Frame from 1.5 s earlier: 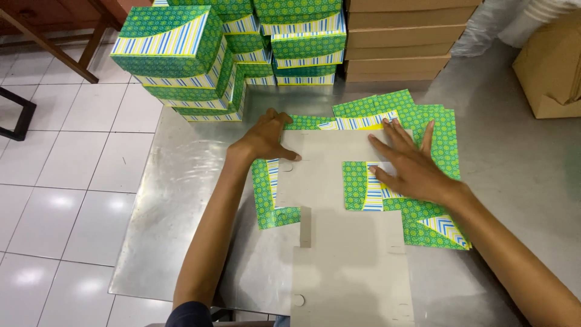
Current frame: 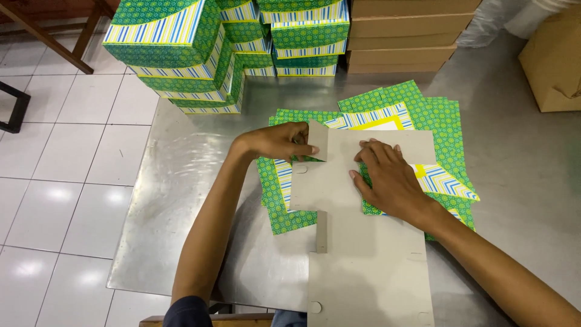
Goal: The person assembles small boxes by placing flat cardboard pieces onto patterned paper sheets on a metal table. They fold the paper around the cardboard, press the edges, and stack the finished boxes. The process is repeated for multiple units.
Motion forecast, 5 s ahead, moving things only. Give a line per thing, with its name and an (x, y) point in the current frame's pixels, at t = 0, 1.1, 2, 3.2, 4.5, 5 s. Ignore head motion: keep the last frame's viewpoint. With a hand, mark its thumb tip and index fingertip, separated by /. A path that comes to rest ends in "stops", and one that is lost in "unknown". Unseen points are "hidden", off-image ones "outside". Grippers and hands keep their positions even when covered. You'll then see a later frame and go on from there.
left hand: (316, 151)/(310, 148) (326, 165)/(308, 111) (329, 163)/(340, 130) (343, 215)/(341, 128) (331, 178)/(341, 125) (335, 202)/(341, 126)
right hand: (355, 176)/(358, 163) (356, 172)/(357, 160) (352, 176)/(350, 142) stops

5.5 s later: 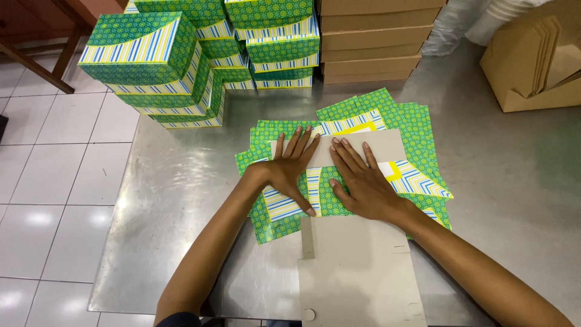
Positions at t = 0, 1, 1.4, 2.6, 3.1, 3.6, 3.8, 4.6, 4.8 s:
green patterned cardboard box blank with grey inside: (350, 219) (350, 219) (350, 219) (347, 232) (356, 225) (351, 223) (347, 225) (356, 229) (354, 228)
left hand: (320, 221)/(319, 135) (310, 173)/(317, 130) (317, 201)/(317, 129) (326, 183)/(326, 166) (258, 111)/(301, 125) (272, 167)/(303, 163) (286, 161)/(279, 155) (349, 188)/(330, 154) (357, 199)/(351, 163)
right hand: (331, 183)/(328, 150) (331, 183)/(328, 150) (331, 183)/(328, 150) (327, 191)/(355, 194) (379, 218)/(362, 208) (398, 159)/(393, 159) (388, 162)/(410, 156) (376, 173)/(364, 160) (366, 204)/(353, 181)

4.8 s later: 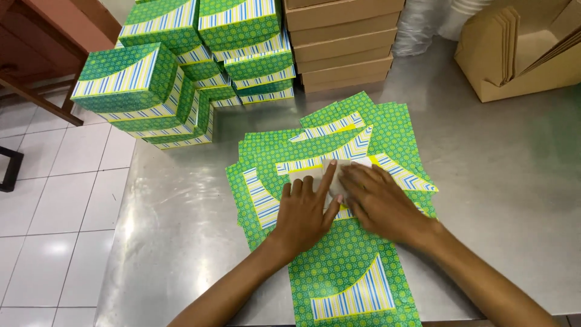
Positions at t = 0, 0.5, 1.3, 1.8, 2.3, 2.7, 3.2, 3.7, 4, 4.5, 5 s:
left hand: (339, 198)/(331, 164) (328, 212)/(334, 183) (332, 218)/(334, 183) stops
right hand: (349, 202)/(336, 181) (354, 213)/(348, 187) (340, 153)/(351, 127) (355, 186)/(362, 158) (355, 173)/(361, 148) (346, 157)/(353, 134) (352, 192)/(361, 164) (351, 188)/(365, 158) (347, 165)/(366, 135) (344, 165)/(365, 133) (356, 199)/(376, 160)

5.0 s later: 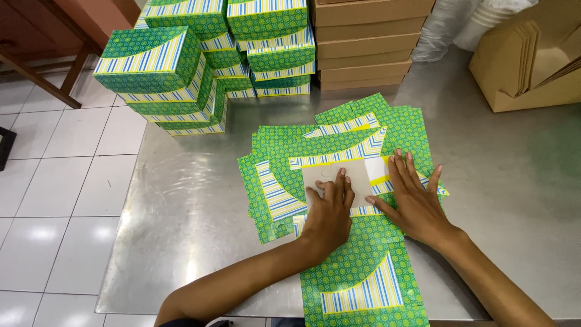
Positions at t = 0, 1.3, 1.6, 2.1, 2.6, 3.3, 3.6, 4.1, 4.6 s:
left hand: (345, 217)/(347, 181) (329, 202)/(331, 185) (306, 177)/(311, 171) (304, 170)/(305, 164) (306, 188)/(306, 162) (307, 211)/(311, 163) (306, 184)/(305, 160) (305, 168)/(307, 161) (303, 175)/(306, 162)
right hand: (369, 198)/(391, 160) (352, 197)/(330, 163) (343, 193)/(317, 172) stops

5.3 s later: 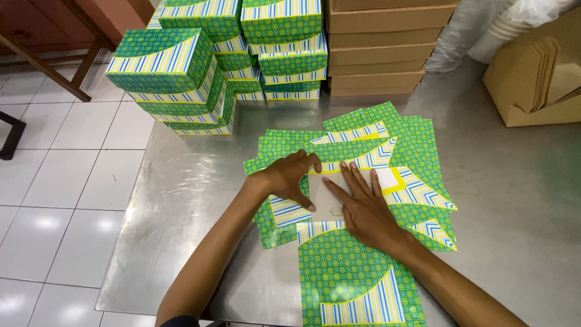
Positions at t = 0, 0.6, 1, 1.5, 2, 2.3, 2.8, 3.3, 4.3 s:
left hand: (310, 214)/(316, 174) (309, 218)/(316, 174) (309, 203)/(316, 173) (306, 183)/(317, 160) (308, 193)/(310, 173) (311, 211)/(313, 173) (312, 221)/(315, 174) (307, 187)/(312, 168) (309, 217)/(315, 172)

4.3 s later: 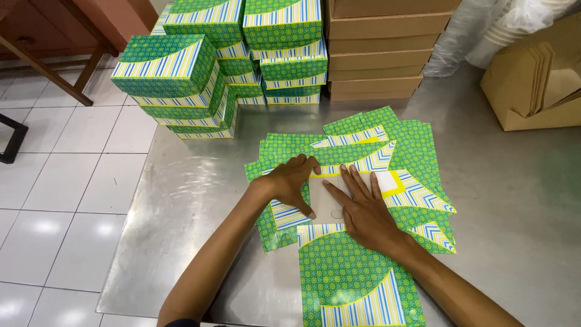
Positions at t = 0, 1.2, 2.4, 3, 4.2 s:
green patterned cardboard box blank with grey inside: (349, 233) (350, 234) (352, 237) (348, 240) (283, 187)
left hand: (309, 219)/(316, 175) (309, 189)/(313, 176) (322, 202)/(319, 177) (321, 189)/(307, 178) (211, 156)/(183, 129)
right hand: (347, 206)/(322, 185) (348, 207)/(323, 186) (341, 205)/(338, 175) (374, 193)/(362, 164) (375, 187)/(387, 160)

